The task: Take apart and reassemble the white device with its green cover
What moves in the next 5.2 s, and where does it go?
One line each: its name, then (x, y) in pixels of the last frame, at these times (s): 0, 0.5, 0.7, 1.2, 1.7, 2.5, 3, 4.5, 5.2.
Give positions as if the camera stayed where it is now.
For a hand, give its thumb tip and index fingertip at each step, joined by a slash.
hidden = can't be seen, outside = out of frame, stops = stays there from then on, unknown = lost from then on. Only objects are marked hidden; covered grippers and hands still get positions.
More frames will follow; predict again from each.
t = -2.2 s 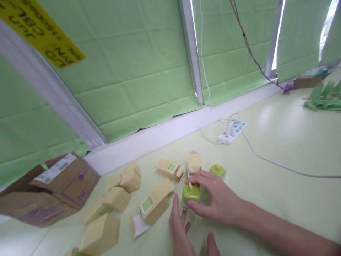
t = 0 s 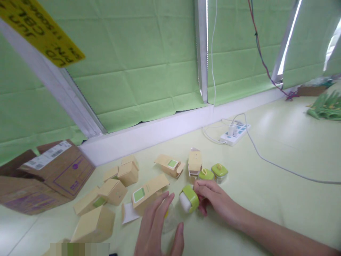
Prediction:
green plastic cover: (191, 198) (186, 213) (188, 215) (190, 216) (191, 206) (193, 205) (192, 206) (191, 196) (186, 210)
clear plastic case with yellow sticker: (168, 218) (162, 215) (159, 214) (152, 211) stops
white rounded device: (185, 202) (178, 218) (178, 219) (184, 224) (186, 211) (187, 212) (186, 211) hidden (180, 238)
small yellow loop: hidden (194, 204) (195, 204) (200, 211) (201, 203) (201, 203) (201, 204) (191, 194) hidden
right hand: (192, 186)/(200, 200) (190, 202)/(199, 217) (194, 204)/(199, 218) outside/(179, 218) (190, 234)/(181, 212) (194, 232)/(181, 202) (191, 231)/(181, 203) (196, 186)/(183, 186) (187, 209)/(181, 201)

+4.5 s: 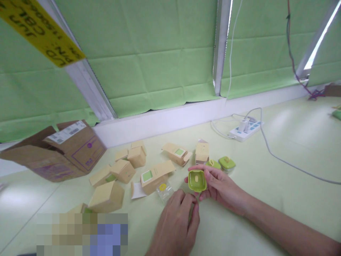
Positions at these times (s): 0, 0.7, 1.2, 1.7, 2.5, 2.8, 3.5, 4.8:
green plastic cover: (197, 181) (190, 193) (187, 193) (187, 194) (190, 196) (191, 198) (193, 203) (198, 182)
small yellow loop: (197, 179) hidden hidden (190, 191) (199, 194) (202, 196) (202, 201) (184, 199)
left hand: (194, 207)/(200, 209) (195, 204)/(187, 179) (190, 200)/(180, 183) (191, 203)/(184, 183) (183, 202)/(193, 195) (185, 205)/(192, 199) (190, 209)/(195, 207) (176, 204)/(179, 202)
right hand: (203, 171)/(190, 172) (192, 192)/(186, 184) (191, 189)/(189, 192) (194, 197)/(192, 199) (192, 212)/(183, 184) (191, 222)/(182, 192) (195, 232)/(186, 197) (202, 186)/(192, 174)

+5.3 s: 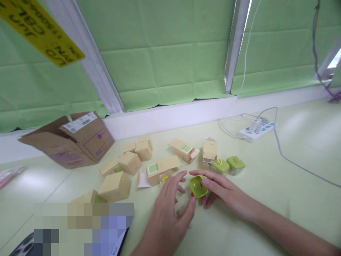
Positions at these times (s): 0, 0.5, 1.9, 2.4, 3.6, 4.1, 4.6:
green plastic cover: (199, 186) (190, 184) hidden (187, 180) stops
green plastic cover: (221, 165) (221, 165) (198, 188) (199, 195) (213, 169) (202, 187) (206, 191)
clear plastic case with yellow sticker: hidden hidden (193, 194) (195, 205) (217, 212) (218, 219) (218, 219)
white rounded device: hidden hidden (192, 192) (192, 203) (207, 173) (195, 191) (198, 196)
small yellow loop: (220, 161) (220, 161) (202, 183) hidden hidden hidden (214, 188)
left hand: (189, 199)/(187, 175) (188, 193)/(190, 175) (194, 203)/(193, 177) (199, 205)/(201, 184) (215, 226)/(220, 216) (196, 198)/(195, 184) (195, 205)/(199, 191)
right hand: (200, 179)/(190, 174) (203, 180)/(193, 173) (201, 179)/(201, 188) (201, 186)/(203, 196) (215, 157)/(209, 167) (206, 175)/(208, 184) (205, 194)/(211, 191)

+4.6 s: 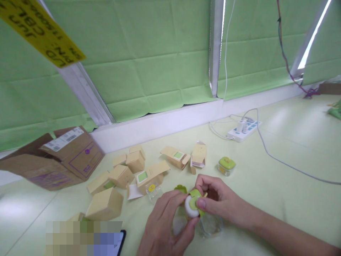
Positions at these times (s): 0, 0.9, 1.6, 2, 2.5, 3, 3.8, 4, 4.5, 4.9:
green plastic cover: (197, 201) (194, 203) (199, 198) (196, 201) (194, 201) (193, 200) (195, 201) (194, 203) (190, 199) (193, 199)
white rounded device: (190, 207) (187, 209) (192, 205) (188, 206) (186, 208) (185, 208) (186, 199) (184, 201) (182, 201) (185, 203)
left hand: (188, 216)/(191, 201) (186, 217)/(187, 202) (193, 215)/(193, 196) (187, 218)/(189, 201) (185, 219)/(189, 202) (186, 214)/(186, 202) (186, 207)/(184, 194) (182, 209)/(183, 193) (183, 207)/(184, 196) (196, 217)/(187, 193)
right hand: (195, 205)/(202, 199) (196, 222)/(187, 197) (196, 216)/(187, 198) (190, 220)/(184, 198) (189, 216)/(178, 200) (188, 215)/(178, 200) (193, 223)/(185, 192) (191, 222)/(185, 194) (190, 218)/(181, 189) (192, 210)/(182, 193)

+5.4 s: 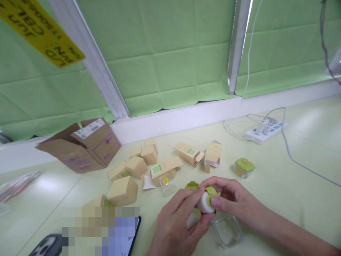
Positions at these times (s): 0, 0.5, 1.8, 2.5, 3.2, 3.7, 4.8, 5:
green plastic cover: (212, 197) (207, 196) (214, 197) (213, 194) (197, 199) (202, 211) (200, 210) (200, 207)
small yellow loop: (217, 192) (216, 193) (221, 196) hidden hidden hidden (190, 214) hidden
left hand: (207, 212)/(208, 193) (200, 210)/(207, 197) (204, 204)/(204, 179) (207, 206)/(205, 177) (206, 207)/(202, 183) (217, 221)/(209, 195) (234, 247)/(205, 186) (229, 235)/(204, 181)
right hand: (208, 203)/(199, 190) (204, 207)/(197, 193) (209, 210)/(202, 186) (213, 194)/(204, 179) (204, 208)/(196, 191) (209, 220)/(204, 223) (209, 223)/(199, 199) (207, 220)/(199, 204)

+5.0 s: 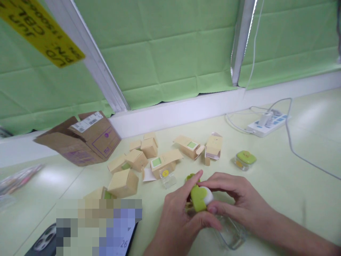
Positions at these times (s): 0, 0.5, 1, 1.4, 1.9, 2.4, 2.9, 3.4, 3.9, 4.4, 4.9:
green plastic cover: (199, 198) (200, 198) (196, 193) (199, 196) (185, 185) (192, 187) (207, 194) (212, 197) (187, 184) (183, 187) (187, 191)
white rounded device: (208, 196) (208, 197) (207, 197) (207, 194) (213, 180) (210, 180) stops
small yellow loop: hidden hidden hidden hidden hidden (189, 186) (198, 192) (200, 196) (216, 168) (200, 168) (200, 168)
left hand: (228, 226)/(204, 173) (214, 206)/(203, 181) (200, 189)/(202, 188) (191, 177)/(201, 190) (180, 171)/(189, 167) (184, 176)/(193, 177) (214, 197)/(210, 183) (220, 201)/(212, 189) (185, 174)/(186, 173) (180, 174)/(185, 175) (191, 188)/(190, 184)
right hand: (206, 211)/(198, 196) (206, 211)/(197, 192) (207, 205)/(199, 194) (210, 207)/(205, 191) (215, 186)/(209, 180) (218, 178)/(214, 181) (214, 194)/(213, 200) (213, 196)/(218, 206) (221, 169)/(220, 171) (223, 165)/(224, 170) (239, 148)/(236, 145)

